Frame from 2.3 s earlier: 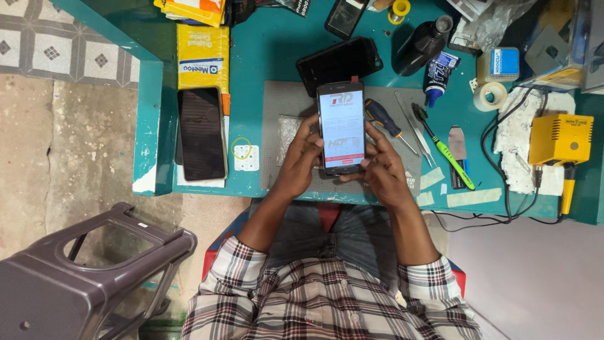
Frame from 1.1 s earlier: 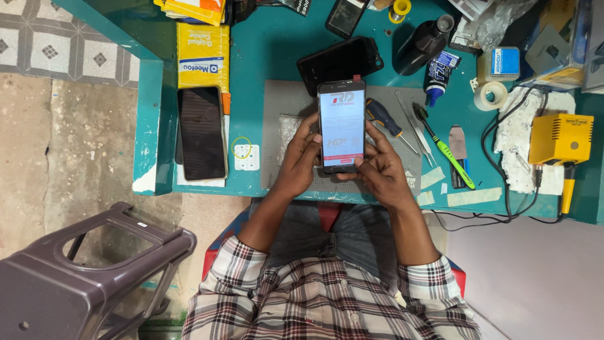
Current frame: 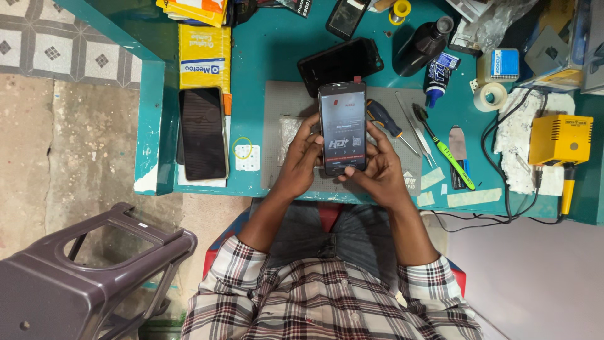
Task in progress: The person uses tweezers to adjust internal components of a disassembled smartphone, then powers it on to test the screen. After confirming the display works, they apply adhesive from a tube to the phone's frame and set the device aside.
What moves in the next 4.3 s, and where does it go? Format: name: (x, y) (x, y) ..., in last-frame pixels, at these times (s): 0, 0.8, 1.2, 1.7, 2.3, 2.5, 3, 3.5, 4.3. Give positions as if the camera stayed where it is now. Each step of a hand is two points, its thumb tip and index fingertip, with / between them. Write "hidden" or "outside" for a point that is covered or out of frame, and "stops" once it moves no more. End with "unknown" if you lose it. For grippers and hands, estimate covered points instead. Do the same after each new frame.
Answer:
left hand: (320, 136)/(325, 113) (335, 161)/(323, 111) (330, 163)/(322, 111) (335, 169)/(324, 111) (321, 138)/(323, 119) (337, 163)/(326, 113) (336, 167)/(325, 110) stops
right hand: (346, 169)/(364, 120) (356, 169)/(364, 119) (354, 167)/(364, 120) (357, 165)/(365, 120) (360, 165)/(363, 123) (362, 162)/(364, 121) (362, 162)/(366, 121) (364, 161)/(367, 120) (350, 167)/(368, 119)

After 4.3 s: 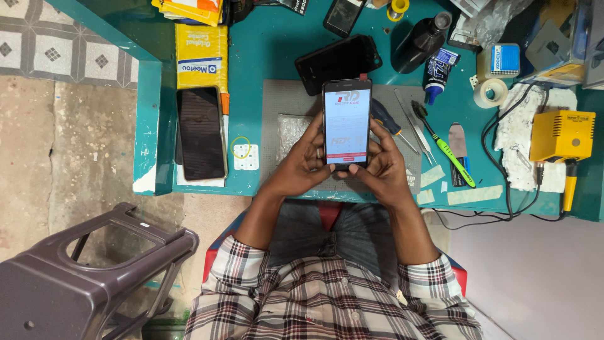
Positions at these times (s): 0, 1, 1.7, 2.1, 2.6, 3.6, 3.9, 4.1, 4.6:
left hand: (335, 167)/(325, 108) (331, 173)/(325, 109) (330, 172)/(324, 109) (328, 166)/(320, 107) (328, 166)/(320, 107) (315, 134)/(322, 124) (322, 141)/(326, 127) (325, 144)/(327, 128) (334, 152)/(333, 122)
right hand: (349, 166)/(367, 117) (346, 167)/(367, 118) (347, 165)/(366, 118) (355, 160)/(362, 117) (355, 161)/(363, 117) (352, 168)/(359, 121) (342, 169)/(361, 121) (340, 165)/(362, 122) (356, 153)/(368, 122)

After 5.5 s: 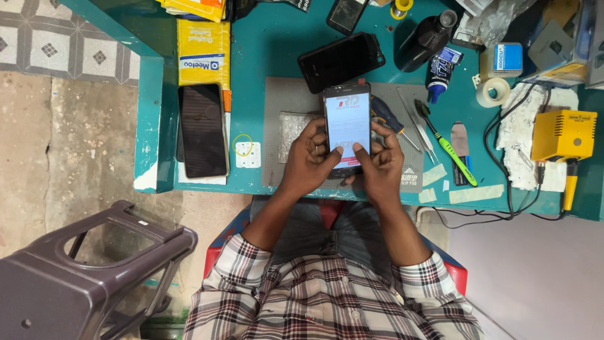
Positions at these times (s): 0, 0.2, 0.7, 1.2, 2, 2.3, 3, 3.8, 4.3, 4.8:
right hand: (355, 145)/(367, 122) (362, 143)/(367, 123) (356, 147)/(368, 121) (355, 152)/(368, 120) (351, 156)/(368, 120) (361, 153)/(367, 119) (351, 154)/(369, 120) (360, 151)/(367, 121) (353, 155)/(368, 122) (360, 153)/(367, 119)

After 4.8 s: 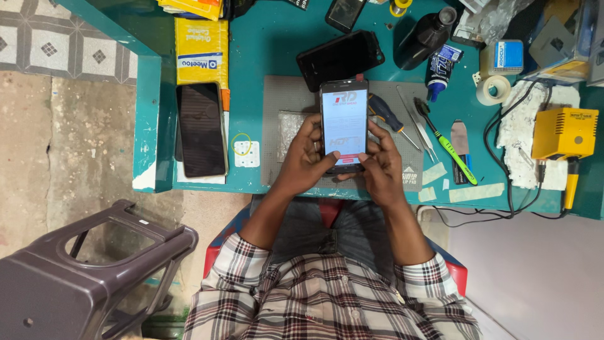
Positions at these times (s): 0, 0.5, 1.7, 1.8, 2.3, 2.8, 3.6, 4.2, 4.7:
smartphone with new display: (344, 126) (342, 145) (338, 124) (337, 125) (339, 125) (339, 128) (341, 130) (348, 137) (347, 137)
clear printed screen film: (344, 126) (341, 143) (337, 150) (338, 157) (352, 188) (352, 184) (350, 182) (353, 151) (351, 160)
left hand: (340, 154)/(334, 117) (350, 183)/(329, 122) (354, 165)/(314, 93) (352, 171)/(313, 93) (351, 165)/(315, 92) (353, 165)/(313, 96) (353, 168)/(314, 97) (349, 155)/(326, 103) (351, 171)/(321, 106)
right hand: (360, 152)/(366, 118) (370, 102)/(370, 89) (353, 183)/(354, 178) (356, 193)/(357, 188) (372, 218)/(375, 222) (371, 211)/(377, 214) (369, 210)/(376, 211) (384, 157)/(386, 156) (382, 165)/(386, 165)

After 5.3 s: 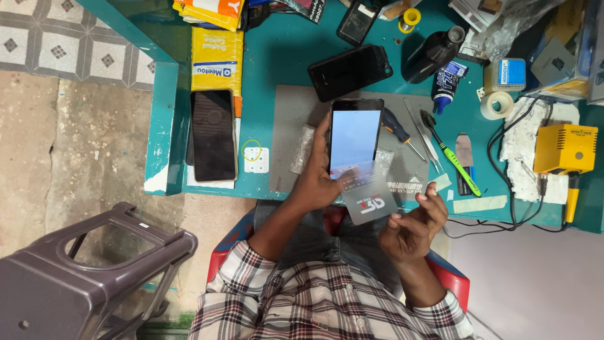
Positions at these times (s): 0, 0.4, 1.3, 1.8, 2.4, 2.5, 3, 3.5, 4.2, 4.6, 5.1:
clear printed screen film: (364, 194) (365, 193) (365, 188) (366, 158) (360, 176) (356, 179) (356, 188) (369, 179) (365, 181) (361, 162) (354, 141)
left hand: (362, 177)/(331, 114) (361, 176)/(330, 113) (361, 170)/(338, 117) (351, 168)/(339, 117) (365, 186)/(333, 115) (366, 184)/(334, 114) (367, 174)/(334, 113) (357, 174)/(336, 117) (367, 187)/(335, 116) (369, 184)/(337, 114) (345, 169)/(329, 114)
right hand: (391, 213)/(395, 217) (391, 215)/(394, 218) (386, 212)/(392, 215) (386, 170)/(390, 171) (380, 195)/(386, 199) (374, 203)/(378, 209) (373, 213)/(377, 219) (387, 202)/(390, 207) (388, 202)/(393, 206) (386, 181)/(390, 174) (401, 161)/(400, 141)

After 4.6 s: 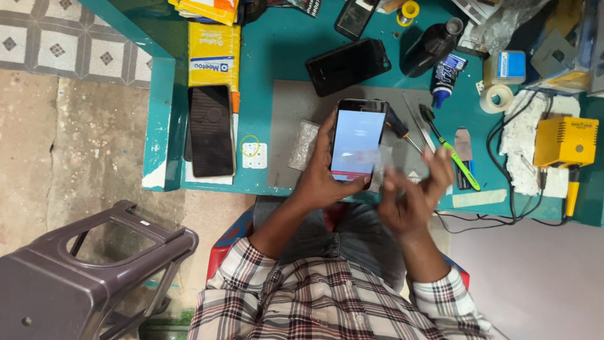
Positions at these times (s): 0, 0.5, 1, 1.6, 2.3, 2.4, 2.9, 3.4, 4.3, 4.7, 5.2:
smartphone with new display: (357, 144) (353, 139) (353, 138) (354, 139) (354, 137) (353, 137) (352, 137) (351, 137) (344, 142) (345, 151) (349, 150)
clear printed screen film: (361, 159) (353, 137) (353, 137) (354, 138) (354, 137) (353, 137) (352, 137) (351, 137) (344, 141) (345, 144) (347, 148)
left hand: (368, 180)/(336, 111) (345, 165)/(328, 110) (339, 163)/(328, 108) (338, 163)/(329, 109) (340, 162)/(329, 109) (340, 161)/(328, 109) (341, 164)/(328, 110) (338, 163)/(327, 109) (371, 169)/(331, 112) (360, 176)/(341, 111) (370, 177)/(335, 113)
right hand: (385, 177)/(390, 170) (400, 157)/(399, 137) (368, 174)/(375, 151) (368, 174)/(375, 152) (369, 174)/(374, 151) (367, 177)/(375, 150) (357, 180)/(373, 148) (363, 177)/(375, 147) (355, 188)/(367, 161) (371, 180)/(371, 160) (368, 155)/(366, 148)

